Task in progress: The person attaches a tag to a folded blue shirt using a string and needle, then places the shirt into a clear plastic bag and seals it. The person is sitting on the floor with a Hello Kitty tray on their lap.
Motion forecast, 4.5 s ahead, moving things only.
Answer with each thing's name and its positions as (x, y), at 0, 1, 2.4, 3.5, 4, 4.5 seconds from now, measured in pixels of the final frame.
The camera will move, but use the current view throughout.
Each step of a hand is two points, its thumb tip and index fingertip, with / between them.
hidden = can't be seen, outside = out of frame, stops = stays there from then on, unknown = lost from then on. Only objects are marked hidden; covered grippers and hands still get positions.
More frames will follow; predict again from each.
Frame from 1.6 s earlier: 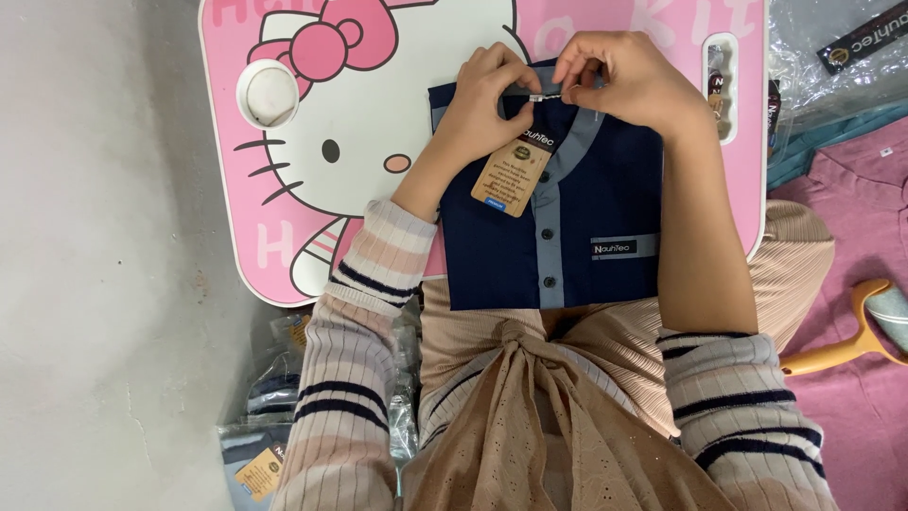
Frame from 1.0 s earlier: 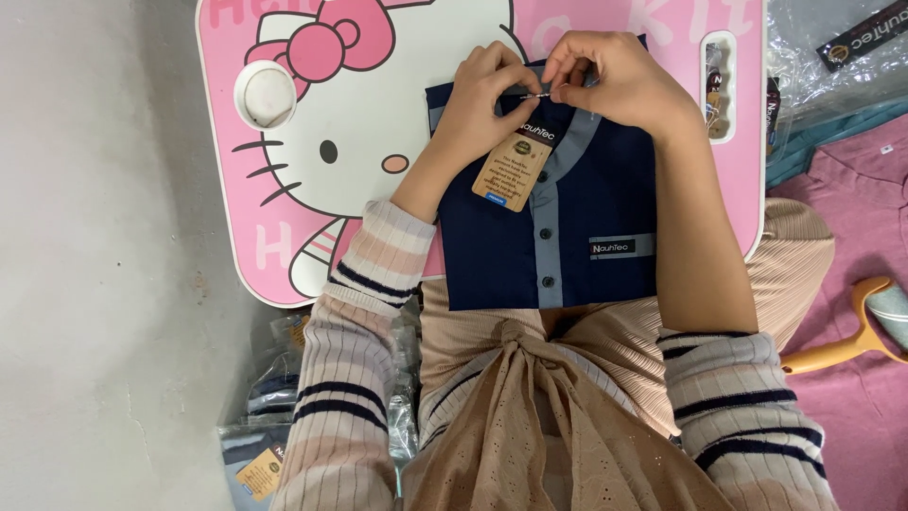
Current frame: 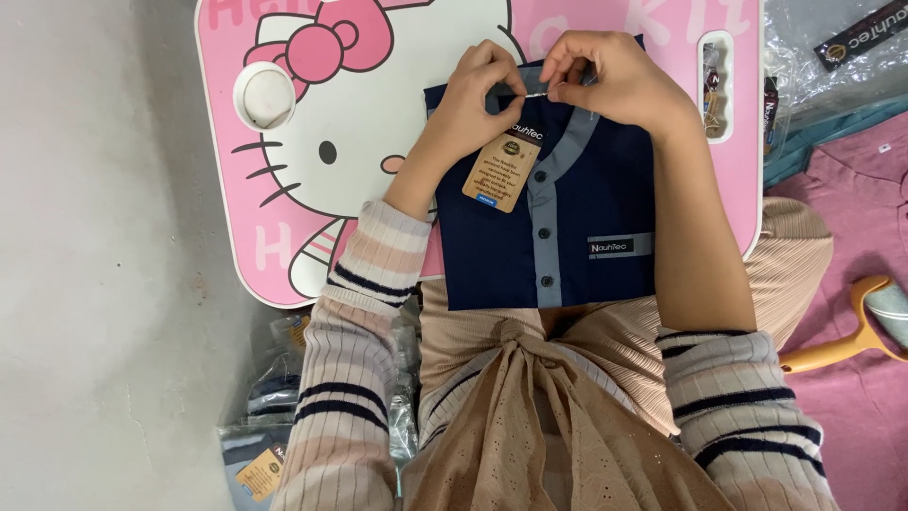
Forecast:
brown cardboard hang tag: (504, 166) (500, 158) (497, 159) (497, 154) (494, 148) (497, 144)
thin white string: (538, 95) (538, 95) (557, 87) (555, 76) (525, 88) (511, 86)
thin wooden needle: (543, 94) (555, 90) (588, 82) outside hidden hidden
left hand: (519, 105)/(516, 101) (519, 97)/(514, 99) (511, 90)/(503, 88) (498, 73)/(508, 80) (489, 67)/(504, 59) (493, 70)/(501, 57)
right hand: (553, 97)/(545, 77) (556, 97)/(550, 84) (589, 89)/(577, 72) outside (537, 76)/(547, 87) (518, 122)/(531, 103)

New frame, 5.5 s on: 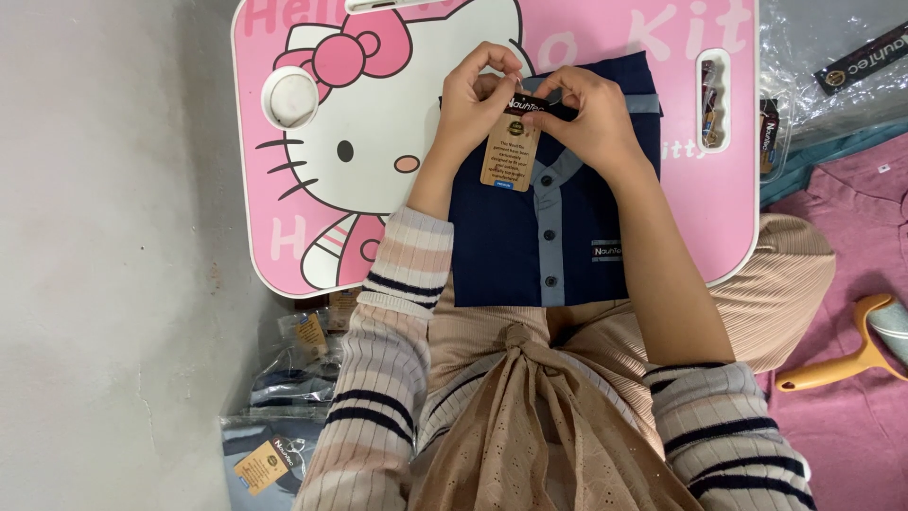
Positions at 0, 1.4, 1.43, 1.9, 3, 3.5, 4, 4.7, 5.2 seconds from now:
left hand: (509, 84)/(517, 69) (511, 105)/(517, 63) stops
right hand: (531, 122)/(543, 103) (560, 90)/(555, 94) (560, 90)/(554, 94) (559, 89)/(554, 95) (553, 87)/(548, 91) stops

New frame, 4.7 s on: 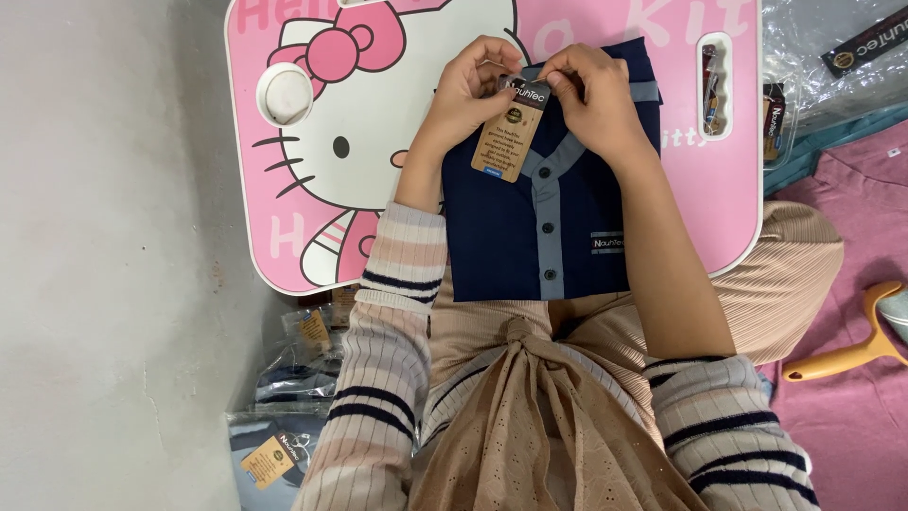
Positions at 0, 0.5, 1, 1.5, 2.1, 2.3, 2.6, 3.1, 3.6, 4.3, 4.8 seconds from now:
thin white string: (519, 77) (521, 77) (521, 75) (519, 74) (519, 72) (525, 69) (529, 69) (530, 71) (531, 70) (528, 78) (549, 83)
left hand: (510, 96)/(515, 62) (510, 96)/(515, 60) (512, 94)/(514, 58) (511, 93)/(515, 56) (511, 93)/(515, 57) (512, 94)/(517, 58) (511, 89)/(516, 74) (526, 89)/(521, 86) (526, 82)/(524, 82) (512, 71)/(513, 70) (512, 64)/(508, 62)
right hand: (552, 77)/(548, 80) (553, 76)/(547, 77) (551, 77)/(544, 78) (549, 75)/(541, 78) (548, 77)/(541, 76) (545, 78)/(540, 80) (550, 79)/(541, 82) (552, 80)/(540, 82) (555, 78)/(538, 77) (567, 86)/(558, 70) (564, 85)/(566, 81)

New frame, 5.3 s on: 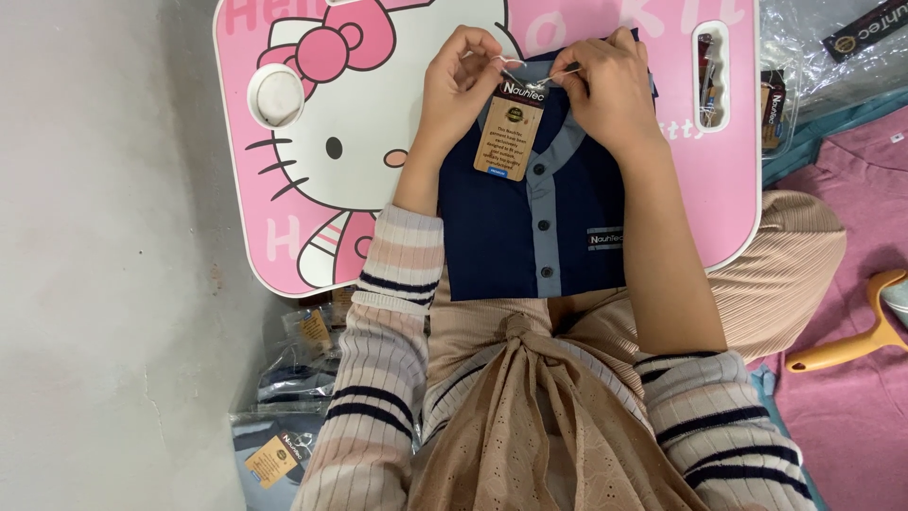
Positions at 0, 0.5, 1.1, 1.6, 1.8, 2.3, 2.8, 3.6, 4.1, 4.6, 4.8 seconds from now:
brown cardboard hang tag: (509, 131) (508, 134) (509, 134) (510, 132) (510, 131) (508, 138) (528, 139) (524, 137) (518, 124) (519, 130) (518, 138)
thin white string: (542, 80) (546, 70) (548, 69) (548, 71) (550, 70) (548, 70) hidden hidden (555, 61) (559, 63) (543, 73)
left hand: (505, 67)/(499, 55) (517, 80)/(518, 73) (519, 73)/(513, 56) (509, 65)/(514, 48) (505, 60)/(498, 14) (517, 73)/(525, 49) (539, 85)/(533, 44) (528, 79)/(530, 65) (525, 58)/(530, 54) (526, 42)/(529, 39) (530, 45)/(534, 41)
right hand: (564, 76)/(560, 75) (573, 60)/(569, 58) (574, 63)/(571, 62) (574, 63)/(571, 62) (576, 62)/(571, 63) (575, 62)/(570, 61) (491, 62)/(477, 52) (511, 3)/outside (590, 55)/(586, 53) (577, 51)/(574, 54) (569, 49)/(562, 62)

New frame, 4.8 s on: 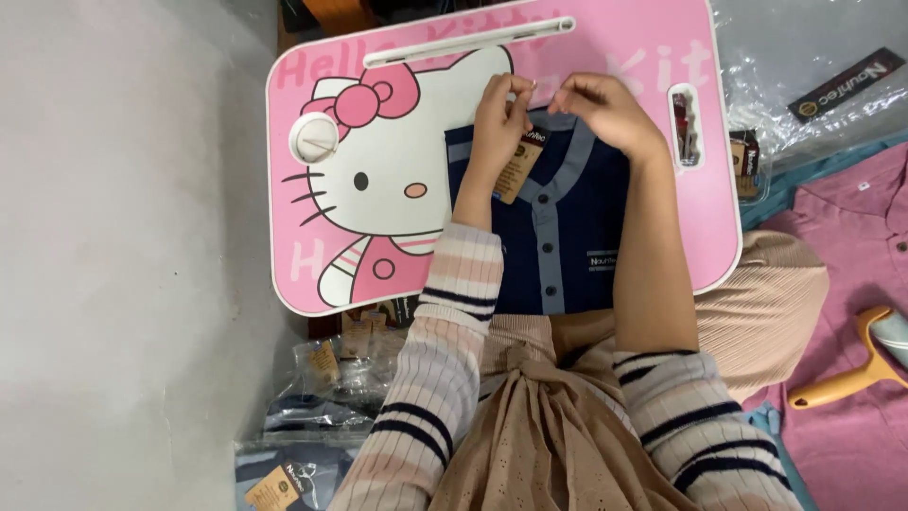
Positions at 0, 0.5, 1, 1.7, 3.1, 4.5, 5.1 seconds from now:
thin white string: (539, 111) (541, 102) (539, 85) (539, 97) (546, 105) stops
left hand: (528, 88)/(531, 85) (527, 86)/(532, 78) (533, 87)/(533, 70) (547, 100)/(531, 68) (544, 99)/(546, 95) (545, 103)/(546, 99) (542, 100)/(543, 102)
right hand: (560, 90)/(555, 102) (559, 81)/(556, 94) (554, 88)/(545, 81) stops

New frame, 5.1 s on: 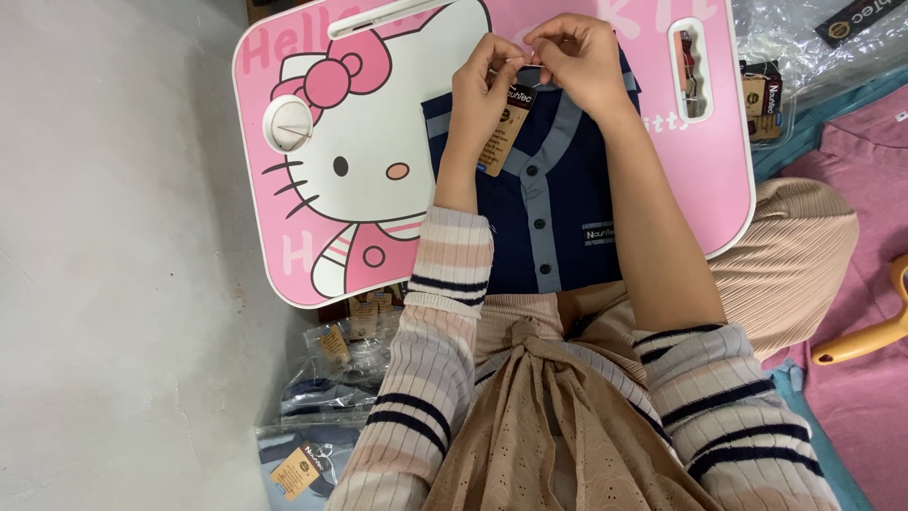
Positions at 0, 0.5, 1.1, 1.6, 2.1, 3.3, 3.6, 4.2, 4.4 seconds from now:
left hand: (521, 60)/(521, 62) (519, 59)/(517, 62) (515, 57)/(514, 59) (516, 56)/(514, 58) (513, 57)/(514, 56) (500, 49)/(497, 51) (496, 49)/(491, 52) (521, 60)/(520, 56) (523, 63)/(523, 57)
right hand: (536, 44)/(529, 40) (539, 42)/(531, 36) (530, 56)/(528, 57) (535, 61)/(527, 51) (527, 70)/(521, 55) (549, 30)/(544, 43) (547, 32)/(550, 40) (531, 47)/(537, 54) (529, 47)/(532, 48)

